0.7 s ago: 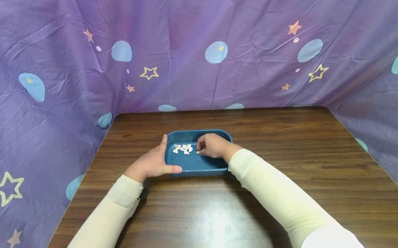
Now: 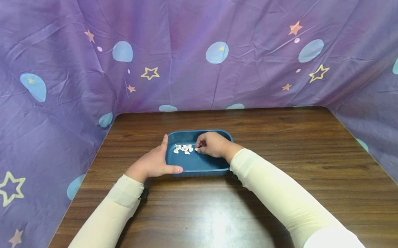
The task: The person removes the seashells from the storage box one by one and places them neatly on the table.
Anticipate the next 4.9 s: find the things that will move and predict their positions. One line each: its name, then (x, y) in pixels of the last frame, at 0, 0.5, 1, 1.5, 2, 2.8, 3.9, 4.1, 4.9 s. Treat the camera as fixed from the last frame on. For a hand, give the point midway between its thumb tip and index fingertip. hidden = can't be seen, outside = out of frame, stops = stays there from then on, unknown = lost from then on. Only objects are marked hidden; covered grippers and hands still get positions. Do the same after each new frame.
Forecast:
small cream seashell: (197, 149) (195, 140) (214, 132) (236, 132) (239, 142) (238, 147) stops
right hand: (203, 149) (202, 141) (220, 133) (241, 133) (245, 142) (241, 136) (197, 145) (196, 147) (197, 153)

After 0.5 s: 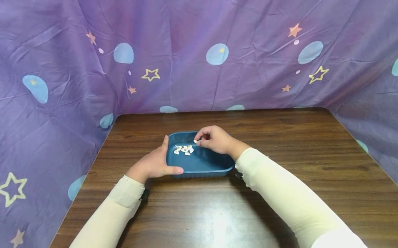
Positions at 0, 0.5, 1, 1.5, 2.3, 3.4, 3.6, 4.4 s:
small cream seashell: (195, 141) (214, 133) (236, 133) (239, 143) (238, 147) stops
right hand: (202, 142) (220, 134) (241, 134) (245, 143) (241, 137) (197, 146) (196, 148) (198, 154)

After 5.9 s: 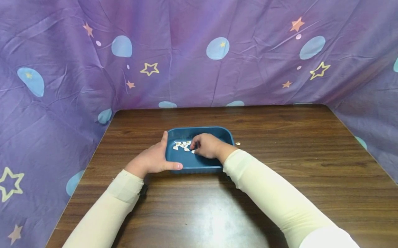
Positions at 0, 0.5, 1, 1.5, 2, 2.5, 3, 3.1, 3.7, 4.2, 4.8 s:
small white seashell: (193, 152) (193, 152) (192, 150) (191, 142) (210, 133) (233, 129) (243, 140) (244, 141) stops
right hand: (199, 151) (200, 152) (199, 150) (198, 142) (216, 134) (239, 131) (249, 140) (250, 141) (249, 144) (244, 136) (208, 136)

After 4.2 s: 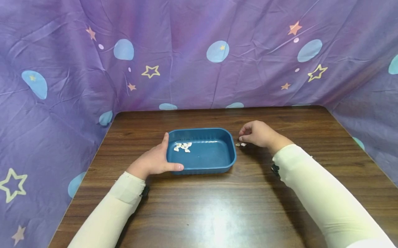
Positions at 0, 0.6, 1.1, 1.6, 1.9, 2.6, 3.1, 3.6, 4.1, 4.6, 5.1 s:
small white seashell: (187, 151) (187, 151) (187, 151) (187, 151) (186, 152) (190, 155) (189, 155) (190, 154) (188, 148) (210, 131) (238, 129)
right hand: (244, 137) (209, 137) (194, 143) (190, 146) (191, 150) (197, 155) (196, 155) (197, 155) (194, 148) (217, 133) (243, 130)

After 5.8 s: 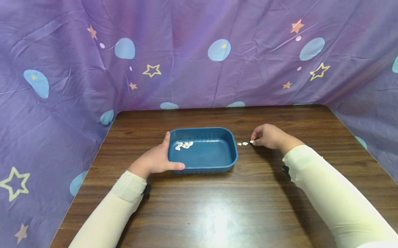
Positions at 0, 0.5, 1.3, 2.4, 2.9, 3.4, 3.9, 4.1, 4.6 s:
small white seashell: (191, 143) (191, 143) (191, 143) (190, 144) (192, 145) (195, 148) (197, 150) stops
right hand: (257, 142) (256, 144) (217, 134) (196, 146) (198, 147) (202, 149) stops

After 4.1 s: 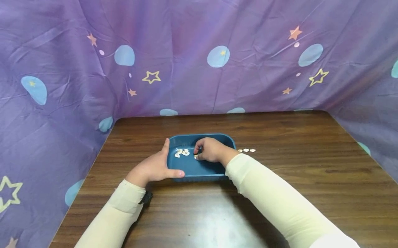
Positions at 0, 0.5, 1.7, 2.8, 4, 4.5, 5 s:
small white seashell: (196, 157) (196, 157) (195, 157) (195, 158) (236, 134) (242, 152) (242, 155)
right hand: (202, 156) (202, 157) (202, 157) (202, 158) (241, 135) (248, 152) (248, 155)

